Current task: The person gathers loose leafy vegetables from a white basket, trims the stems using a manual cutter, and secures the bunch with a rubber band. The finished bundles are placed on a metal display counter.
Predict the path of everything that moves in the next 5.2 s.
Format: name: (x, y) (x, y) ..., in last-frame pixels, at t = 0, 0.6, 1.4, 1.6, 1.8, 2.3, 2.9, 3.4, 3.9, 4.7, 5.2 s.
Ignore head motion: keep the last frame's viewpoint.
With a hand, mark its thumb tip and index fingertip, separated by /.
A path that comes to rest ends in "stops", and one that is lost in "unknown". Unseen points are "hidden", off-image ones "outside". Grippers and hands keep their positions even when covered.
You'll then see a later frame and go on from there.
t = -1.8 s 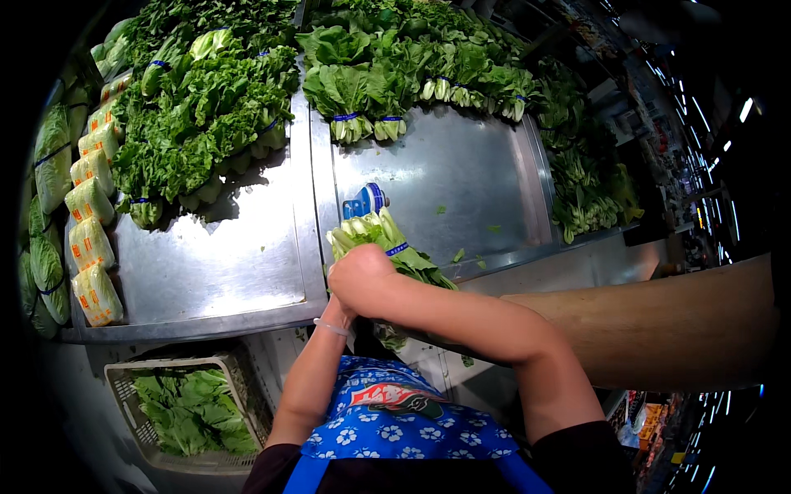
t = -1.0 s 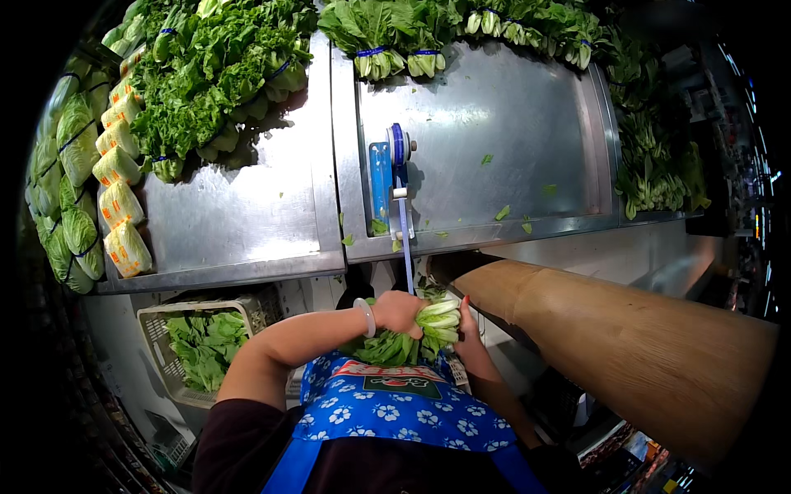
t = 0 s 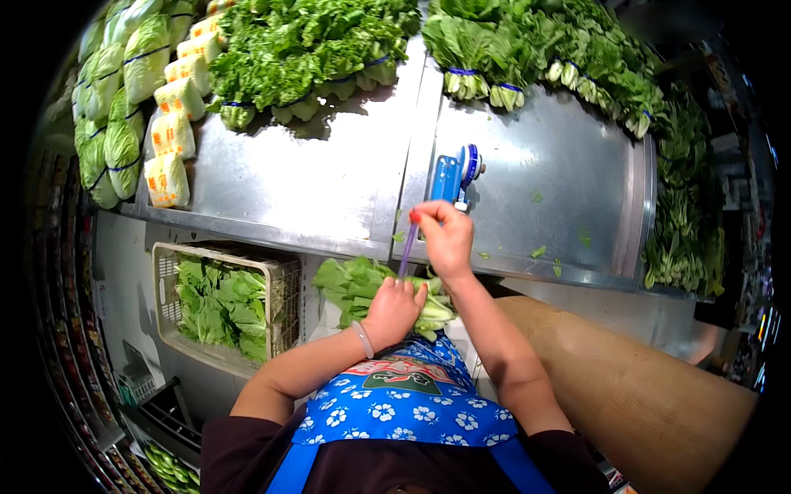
bunch of leafy greens: (381, 296) (366, 236) (383, 226) (381, 227) (374, 226) (366, 216) hidden hidden hidden (366, 226) (445, 232)
strip of blue tape: (408, 249) (385, 203) (385, 234) (388, 232) (383, 227) (372, 217) (380, 208) (367, 227) (373, 257) (366, 209) (431, 201)
left hand: (410, 306)/(421, 286) (391, 243)/(391, 216) (389, 229)/(378, 186) (386, 228)/(378, 184) (381, 226)/(378, 182) (366, 212)/(371, 171) unknown
right hand: (418, 215)/(417, 214) (394, 180)/(396, 178) (391, 288)/(392, 285) (393, 283)/(395, 281) (395, 265)/(396, 265) (398, 249)/(396, 248) (434, 246)/(431, 237) (442, 291)/(436, 279) (469, 279)/(457, 277) (454, 258)/(445, 200) (458, 212)/(452, 183)

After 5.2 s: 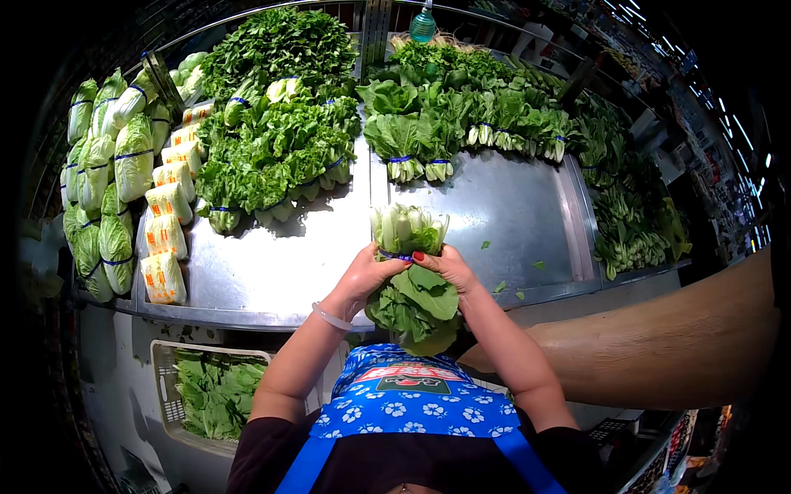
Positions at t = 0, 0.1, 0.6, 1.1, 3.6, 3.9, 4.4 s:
bunch of leafy greens: (410, 277) (412, 282) (412, 294) (368, 198) hidden hidden hidden
strip of blue tape: (395, 257) (397, 264) (410, 281) (377, 232) hidden hidden hidden
left hand: (407, 264)/(408, 243) (408, 272)/(409, 254) (405, 278)/(407, 266) (331, 233)/(366, 218) (289, 475)/(285, 469) (268, 464)/(267, 458) (242, 439)/(239, 433)
right hand: (415, 257)/(407, 242) (417, 263)/(409, 247) (416, 275)/(410, 256) (430, 230)/(417, 205) (268, 368)/(257, 371) (295, 394)/(290, 399) (221, 370)/(213, 372)

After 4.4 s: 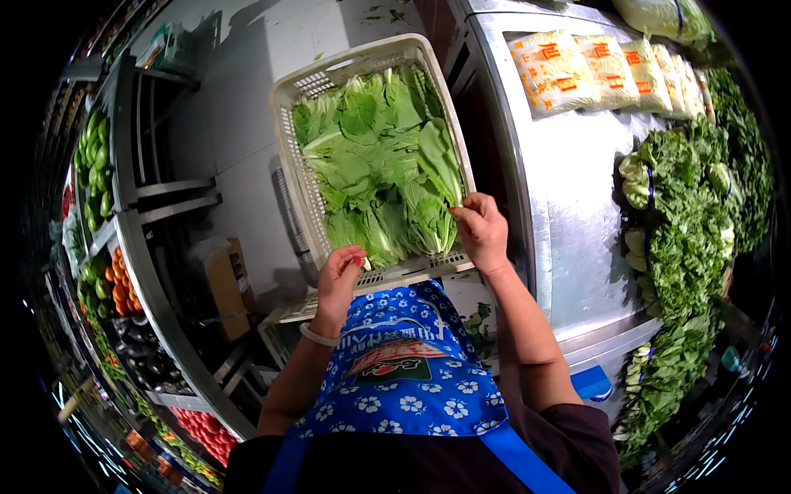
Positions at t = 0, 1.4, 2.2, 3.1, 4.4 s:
bunch of leafy greens: hidden hidden (424, 230) (424, 227) (428, 214)
left hand: (356, 260)/(359, 247) (457, 238)/(462, 238) (436, 238)/(450, 239) (418, 233)/(465, 223) (412, 226)/(461, 208)
right hand: (460, 216)/(456, 210) (367, 281)/(372, 272) (418, 221)/(417, 221) (407, 228)/(411, 232) (405, 210)/(420, 224)

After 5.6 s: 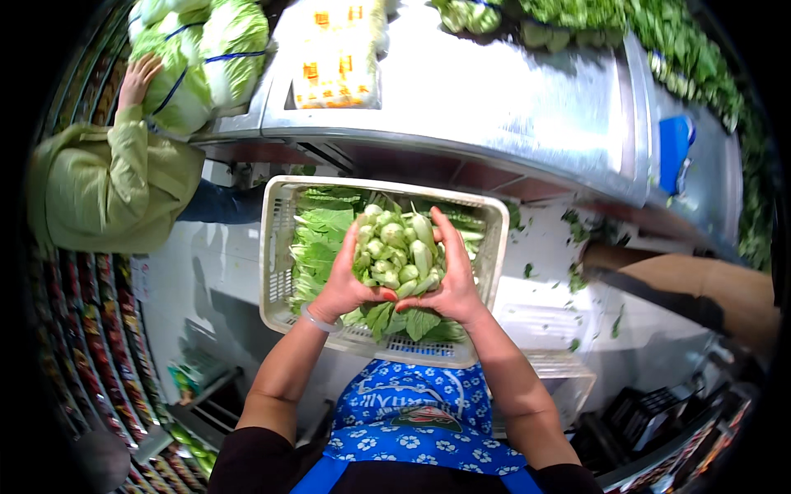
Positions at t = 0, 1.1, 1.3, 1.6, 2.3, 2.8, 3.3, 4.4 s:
bunch of leafy greens: (398, 259) (592, 254) (596, 248) (596, 254) (659, 124) (694, 95) (727, 127) (729, 151)
left hand: (399, 299)/(367, 214) (605, 256)/(576, 207) (612, 245)/(579, 206) (609, 251)/(581, 211) (688, 152)/(644, 48) (731, 131)/(695, 21) unknown
right hand: (394, 309)/(437, 210) (598, 257)/(589, 220) (605, 241)/(590, 212) (609, 244)/(593, 216) (698, 131)/(659, 67) (711, 105)/(676, 63) (735, 140)/(709, 94) (743, 156)/(729, 113)

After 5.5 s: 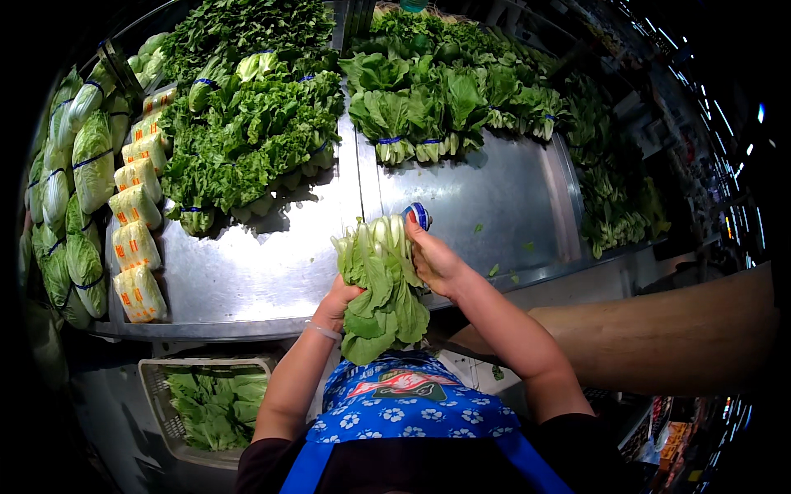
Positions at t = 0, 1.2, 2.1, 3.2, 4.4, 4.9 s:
bunch of leafy greens: (378, 284) (337, 309) (378, 289) (421, 289) (430, 388) (418, 385)
strip of blue tape: hidden hidden (429, 273) hidden (419, 320) (418, 329)
left hand: (369, 291)/(378, 258) (301, 308)/(320, 292) (357, 284)/(373, 260) (430, 281)/(430, 251) (437, 398)/(439, 367) (429, 396)/(432, 366)
right hand: (406, 219)/(381, 231) (421, 284)/(427, 281) (437, 281)/(439, 285) (413, 271)/(417, 267) (448, 325)/(444, 320) (417, 304)/(419, 306)

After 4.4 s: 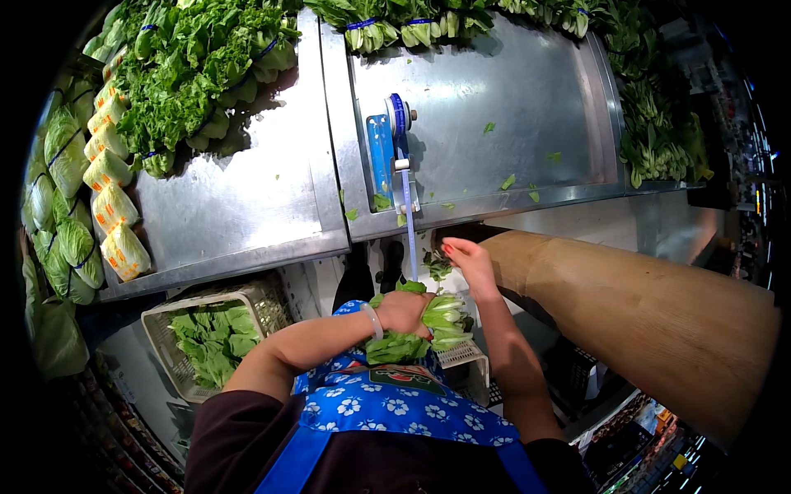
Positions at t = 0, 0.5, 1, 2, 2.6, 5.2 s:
bunch of leafy greens: (420, 326) (408, 321) (322, 246) (320, 215) (325, 216) (418, 203)
strip of blue tape: (412, 241) (412, 251) (314, 188) (294, 223) (324, 221) (422, 187)
left hand: (427, 339)/(434, 300) (418, 336)/(426, 298) (342, 264)/(344, 226) (334, 213)/(308, 188) (326, 217)/(299, 179) (332, 192)/(325, 167)
right hand: (447, 248)/(444, 241) (411, 219)/(413, 223) (308, 151)/(310, 150) (313, 245)/(310, 244) (357, 269)/(351, 266) (447, 204)/(446, 177)

